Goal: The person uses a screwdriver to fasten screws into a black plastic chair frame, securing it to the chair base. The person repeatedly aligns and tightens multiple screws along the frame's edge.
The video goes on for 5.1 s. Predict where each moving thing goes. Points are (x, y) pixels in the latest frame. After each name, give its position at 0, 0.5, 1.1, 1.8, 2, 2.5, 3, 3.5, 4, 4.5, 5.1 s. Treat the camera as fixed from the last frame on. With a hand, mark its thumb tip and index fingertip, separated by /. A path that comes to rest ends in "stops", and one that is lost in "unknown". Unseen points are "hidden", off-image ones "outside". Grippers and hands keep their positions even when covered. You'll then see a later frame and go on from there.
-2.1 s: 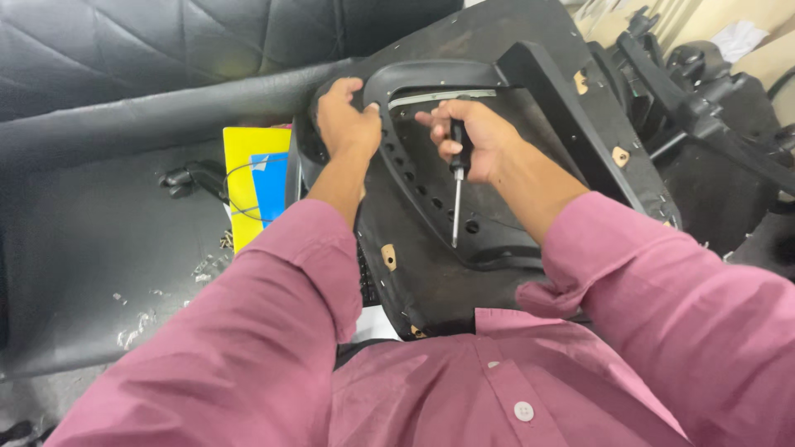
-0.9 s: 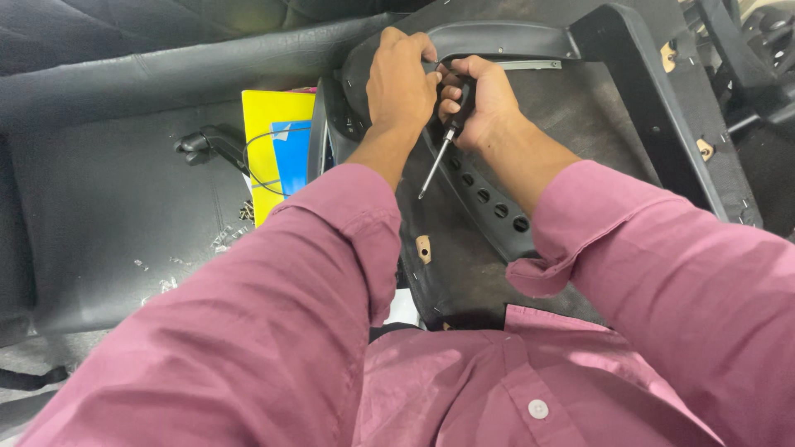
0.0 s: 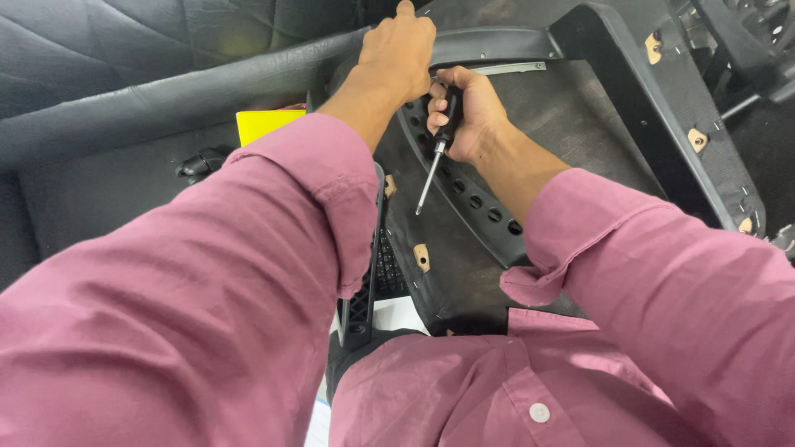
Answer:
black-handled screwdriver: (441, 145) (447, 148) (615, 216) (637, 201) (607, 198) (585, 192) (564, 164) (573, 98) (552, 42) (540, 45) (538, 46)
black plastic chair frame: (487, 43) (488, 47) (482, 64) stops
left hand: (417, 82)/(416, 50) (423, 85)/(417, 51) (551, 165)/(545, 159) (489, 109)/(488, 121) (463, 76)/(471, 91) (455, 69)/(471, 76) (459, 63)/(465, 76) (462, 67)/(477, 80) stops
right hand: (441, 72)/(443, 79) (448, 76)/(447, 83) (585, 138)/(594, 139) (631, 103)/(631, 120) (595, 100)/(598, 116) (567, 99)/(573, 116) (548, 70)/(551, 88) outside/(626, 1) outside outside outside

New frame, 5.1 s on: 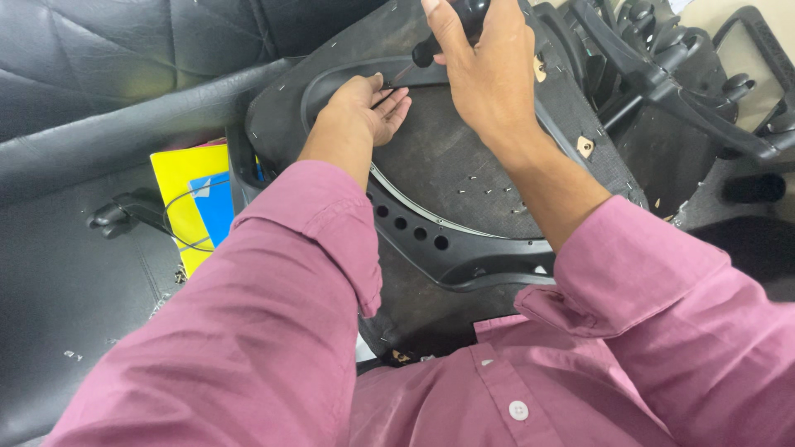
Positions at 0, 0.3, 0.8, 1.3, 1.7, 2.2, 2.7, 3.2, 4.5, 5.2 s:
black-handled screwdriver: (429, 50) (418, 48) (417, 45) (418, 50) (417, 48) (428, 52) (523, 59) (551, 58) (484, 24) (482, 22)
black plastic chair frame: (391, 71) (389, 71) (388, 69) (388, 69) (387, 69) (384, 69) (395, 63) (395, 63) (398, 53) (396, 51)
small metal screw: (389, 86) (388, 85) (387, 84) (386, 84) (386, 83) (388, 89) (449, 148) hidden hidden hidden
left hand: (374, 78)/(388, 87) (376, 76)/(390, 84) (375, 74)/(389, 84) (375, 75)/(388, 85) (374, 74)/(389, 85) (382, 78)/(394, 88) (453, 150)/(447, 151) (440, 146)/(439, 151) (414, 43)/(428, 65) (412, 40)/(426, 65)
right hand: outside (414, 7)/(434, 10) (419, 4)/(438, 11) (416, 9)/(430, 9) (417, 7)/(431, 8) (429, 10)/(448, 6) (543, 7)/outside (584, 9)/outside outside outside

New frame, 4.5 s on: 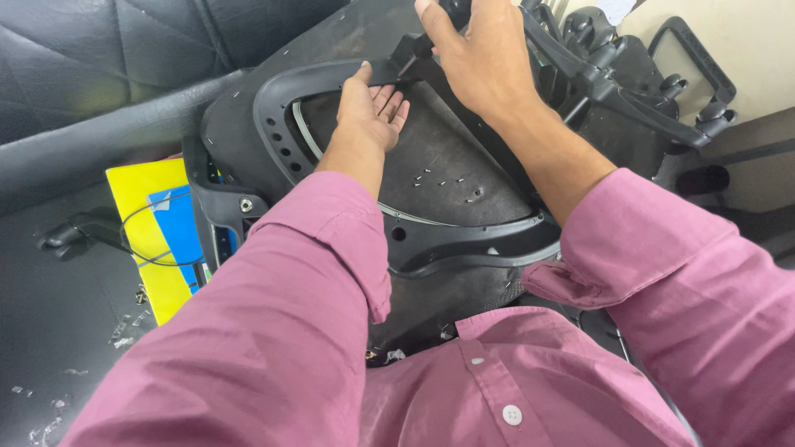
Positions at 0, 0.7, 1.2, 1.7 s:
right hand: (424, 5)/(445, 9) outside/(439, 2) stops

